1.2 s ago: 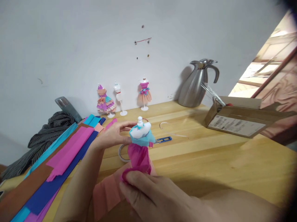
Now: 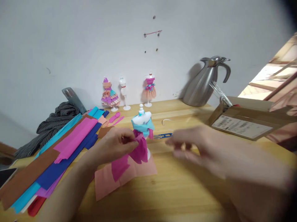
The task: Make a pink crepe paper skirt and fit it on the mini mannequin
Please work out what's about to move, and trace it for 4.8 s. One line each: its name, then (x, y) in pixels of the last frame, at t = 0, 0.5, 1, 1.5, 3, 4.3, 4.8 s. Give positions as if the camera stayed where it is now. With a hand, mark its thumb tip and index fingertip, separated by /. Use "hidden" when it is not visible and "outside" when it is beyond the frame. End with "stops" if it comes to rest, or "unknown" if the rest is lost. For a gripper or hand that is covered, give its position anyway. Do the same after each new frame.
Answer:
left hand: (138, 145)/(133, 151) (136, 142)/(139, 145) (135, 138)/(140, 141) (136, 136)/(140, 138) (139, 136)/(140, 137) (137, 134)/(137, 139) (139, 138)/(140, 141)
right hand: (173, 157)/(169, 158) (150, 131)/(155, 134) (149, 132)/(156, 133) (144, 131)/(151, 132) (140, 128)/(139, 122) (138, 131)/(142, 121) (149, 138)/(138, 130)

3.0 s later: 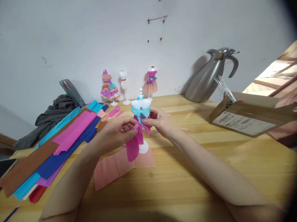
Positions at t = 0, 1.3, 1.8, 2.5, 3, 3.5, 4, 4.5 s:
pink crepe paper skirt: (135, 141) (137, 140) (136, 143) (138, 138) (135, 137) (133, 138) (130, 140) (128, 140)
left hand: (138, 129)/(140, 130) (136, 127)/(137, 132) (138, 131)/(139, 135) (135, 129)/(138, 134) (132, 125)/(131, 131) (134, 127)/(126, 133) (134, 128)/(128, 134) (136, 123)/(124, 131)
right hand: (140, 121)/(139, 115) (138, 123)/(142, 114) (149, 130)/(137, 123) (146, 125)/(138, 117) (138, 125)/(136, 114) (134, 125)/(137, 116) stops

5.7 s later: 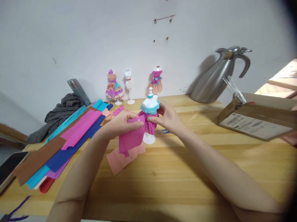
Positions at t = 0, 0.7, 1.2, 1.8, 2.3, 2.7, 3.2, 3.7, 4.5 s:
pink crepe paper skirt: (135, 133) (138, 131) (138, 135) (138, 136) (139, 135) (139, 135) (142, 134) (142, 131) (143, 129)
left hand: (146, 124)/(134, 129) (142, 121)/(137, 126) (144, 122)/(137, 128) (145, 122)/(139, 128) (145, 123)/(136, 127) (150, 125)/(143, 129) (146, 125)/(137, 130) (152, 127)/(141, 131) (141, 120)/(136, 127)

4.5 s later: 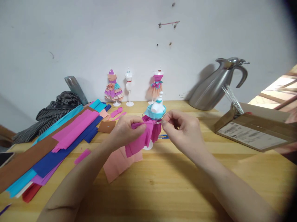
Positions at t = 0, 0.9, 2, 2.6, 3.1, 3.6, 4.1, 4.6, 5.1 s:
pink crepe paper skirt: (143, 134) (142, 133) (145, 134) (147, 131) (146, 131) (148, 130) (147, 131) (146, 130) (145, 129)
left hand: (142, 125)/(136, 132) (138, 125)/(133, 129) (147, 126)/(141, 131) (143, 125)/(141, 131) (142, 125)/(141, 130) (147, 125)/(143, 129) (144, 123)/(142, 130) (144, 122)/(142, 128) (141, 120)/(140, 128)
right hand: (165, 123)/(166, 129) (167, 123)/(170, 128) (163, 129)/(165, 133) (166, 124)/(168, 128) (166, 124)/(169, 129) (166, 126)/(169, 131) (166, 124)/(168, 129) (168, 123)/(170, 127) (172, 123)/(175, 127)

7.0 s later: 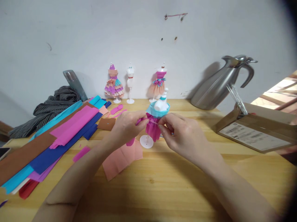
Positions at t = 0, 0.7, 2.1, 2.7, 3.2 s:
pink crepe paper skirt: (150, 128) (146, 128) (142, 129) (143, 129) (145, 124)
left hand: (144, 119)/(139, 127) (146, 120)/(144, 124) (143, 120)/(140, 124) (137, 115)/(135, 114) (155, 131)/(149, 146)
right hand: (163, 125)/(162, 130) (166, 124)/(165, 129) (166, 124)/(165, 129) (161, 127)/(163, 133) (153, 126)/(154, 131)

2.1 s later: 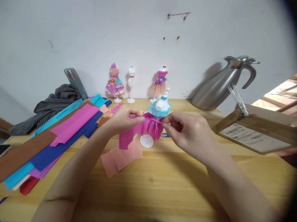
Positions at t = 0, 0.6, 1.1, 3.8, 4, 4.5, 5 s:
pink crepe paper skirt: (143, 128) (144, 128) (146, 123) (151, 123) (150, 123) stops
small blue thread snips: (165, 135) (165, 135) hidden (178, 124) (168, 118) (160, 120) (162, 120)
left hand: (144, 119)/(140, 123) (138, 113)/(136, 113) (156, 130)/(149, 144) (152, 133)/(152, 138) (152, 136)/(154, 141) (152, 136)/(154, 141) (153, 137)/(154, 143)
right hand: (167, 124)/(166, 129) (162, 126)/(163, 132) (154, 125)/(155, 130) (183, 120)/(201, 134) (172, 118)/(193, 128) (164, 117)/(174, 127) (161, 114)/(171, 128)

